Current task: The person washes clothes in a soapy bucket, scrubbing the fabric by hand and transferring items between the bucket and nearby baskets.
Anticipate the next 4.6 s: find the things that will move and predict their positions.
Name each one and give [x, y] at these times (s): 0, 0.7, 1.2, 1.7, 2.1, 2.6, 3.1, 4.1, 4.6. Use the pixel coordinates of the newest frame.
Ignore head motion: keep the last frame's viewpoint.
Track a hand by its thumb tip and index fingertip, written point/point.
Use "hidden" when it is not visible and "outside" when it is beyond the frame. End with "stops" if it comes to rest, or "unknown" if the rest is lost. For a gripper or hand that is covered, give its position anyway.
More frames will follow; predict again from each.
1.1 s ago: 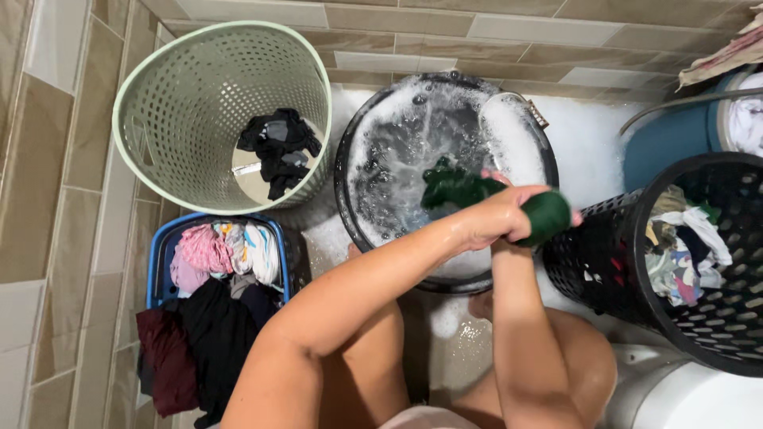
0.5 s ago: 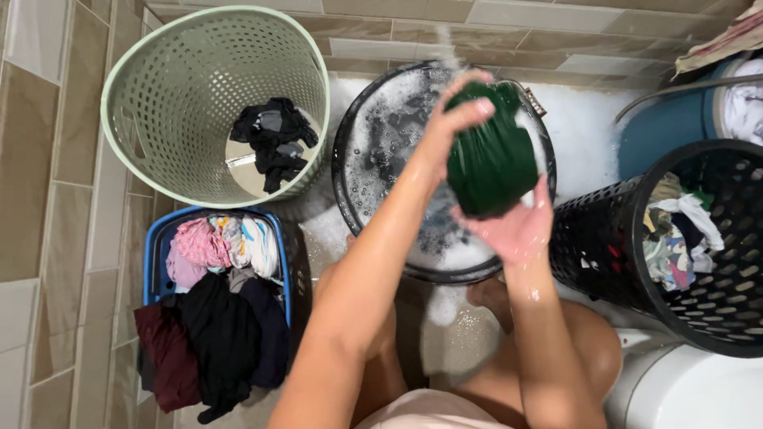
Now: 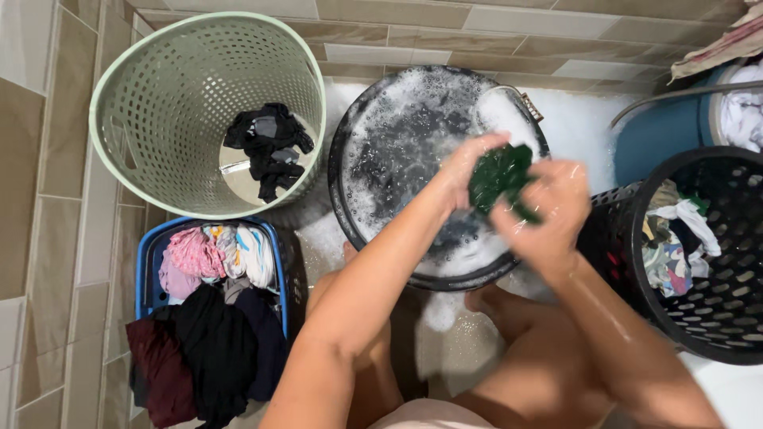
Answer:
dark green garment: [501, 181] [485, 208] [723, 235] [719, 222] stops
light blue garment: hidden hidden hidden [450, 222] [422, 224] [454, 168] [435, 185] [439, 159] [427, 174]
left hand: [502, 132]/[510, 146] [513, 165]/[514, 171] [577, 221]/[571, 210] [511, 154]/[510, 136] [409, 181]/[405, 185] [438, 163]/[459, 165] [421, 191]/[411, 182] [417, 140]/[429, 147] [408, 197]/[405, 187]
right hand: [510, 199]/[530, 196] [499, 246]/[506, 244] outside [469, 199]/[464, 197] [423, 201]/[424, 192] [424, 183]/[433, 194] [439, 166]/[456, 146] [471, 111]/[472, 124] [427, 182]/[439, 160]

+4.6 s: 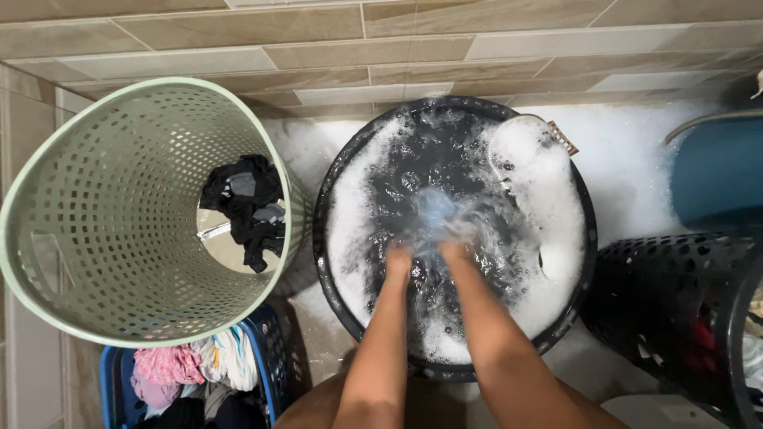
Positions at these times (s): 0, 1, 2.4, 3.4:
light blue garment: [434, 217] [430, 203] [527, 278] [512, 334]
left hand: [415, 242]/[410, 230] [430, 226]/[430, 213] [638, 356]/[658, 324] [541, 316]/[557, 309]
right hand: [434, 229]/[446, 202] [449, 221]/[448, 201] [539, 229]/[495, 214] [454, 363]/[441, 350]

